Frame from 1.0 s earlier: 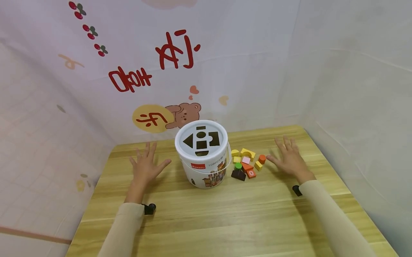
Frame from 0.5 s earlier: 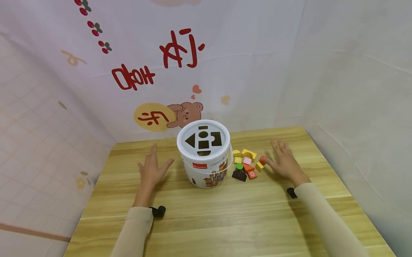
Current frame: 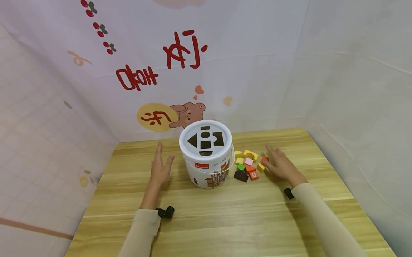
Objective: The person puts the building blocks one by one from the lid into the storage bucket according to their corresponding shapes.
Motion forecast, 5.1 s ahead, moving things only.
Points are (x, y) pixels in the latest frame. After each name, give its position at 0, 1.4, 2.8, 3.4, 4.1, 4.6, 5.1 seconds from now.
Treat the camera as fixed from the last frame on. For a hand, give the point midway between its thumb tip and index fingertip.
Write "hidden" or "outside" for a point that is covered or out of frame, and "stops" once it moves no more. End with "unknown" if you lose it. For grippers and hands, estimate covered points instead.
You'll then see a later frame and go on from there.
orange cylinder block: (265, 160) (266, 159) (256, 139) (247, 126) (231, 114) (214, 121) (207, 126)
left hand: (166, 149) (187, 143) stops
right hand: (265, 154) (263, 160) (253, 139) (245, 126) (228, 115) (211, 123) (205, 128)

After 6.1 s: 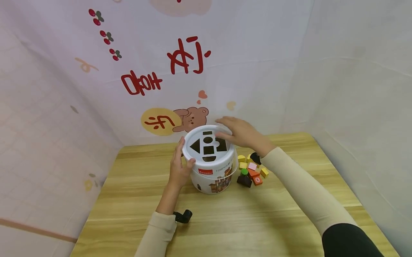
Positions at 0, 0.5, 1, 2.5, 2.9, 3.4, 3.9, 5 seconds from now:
yellow arch block: (254, 159) (254, 159) (254, 159) (257, 157) (256, 156) (256, 155) (255, 152) (248, 142)
right hand: (216, 129) (240, 130) (250, 145) (259, 159) (256, 157) (255, 159) (255, 153) (247, 143)

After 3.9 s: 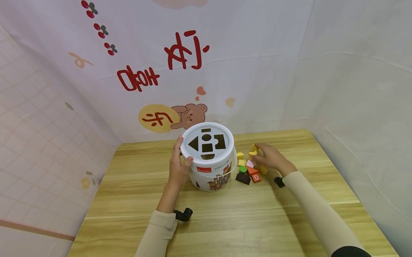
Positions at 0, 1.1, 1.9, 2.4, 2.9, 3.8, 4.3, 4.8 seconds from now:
yellow arch block: (254, 150) (247, 140) (243, 126) (234, 125) (223, 132) (219, 139) hidden hidden
right hand: (255, 151) (246, 141) (243, 127) (233, 125) (222, 132) (218, 137) (219, 141) (240, 135)

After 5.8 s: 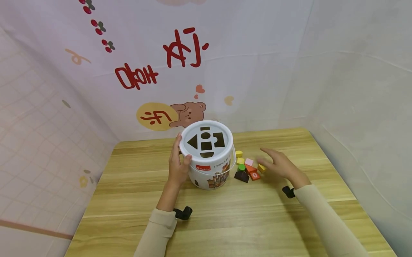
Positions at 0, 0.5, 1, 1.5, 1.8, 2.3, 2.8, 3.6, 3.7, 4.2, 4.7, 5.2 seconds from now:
small yellow rectangular block: (261, 168) (261, 168) (261, 166) (260, 157) (257, 149) (248, 136) (240, 129) (222, 118) (217, 118) (205, 121) (200, 125) hidden
right hand: (261, 155) (260, 165) (262, 165) (261, 157) (258, 148) (250, 135) (243, 127) (224, 117) (220, 117) (207, 121) (203, 125) (205, 124)

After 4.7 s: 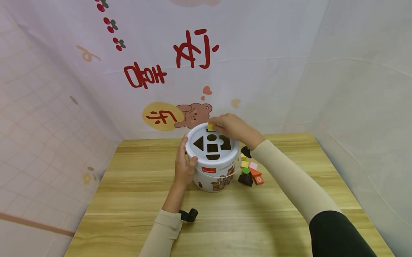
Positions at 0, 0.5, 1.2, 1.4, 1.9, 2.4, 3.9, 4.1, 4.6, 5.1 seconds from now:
pink cube block: (253, 166) (253, 166) (253, 166) (253, 166) (253, 166) (252, 165) (257, 151) (256, 147) (251, 139) (248, 130)
right hand: (210, 126) (212, 125) (249, 130) (256, 137) (257, 155) (254, 166) (258, 152) (257, 147) (252, 140) (249, 131)

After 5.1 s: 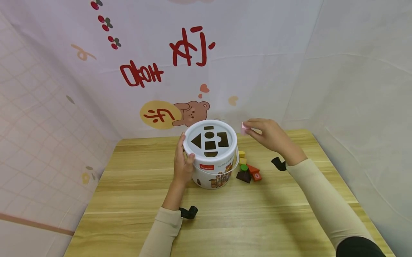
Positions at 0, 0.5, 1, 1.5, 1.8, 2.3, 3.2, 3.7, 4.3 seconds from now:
pink cube block: (245, 128) (224, 126) (209, 139) (210, 145) hidden hidden hidden hidden hidden
right hand: (246, 129) (224, 128) (209, 140) (209, 146) (212, 146) (246, 141) (253, 171) (260, 166) (260, 167)

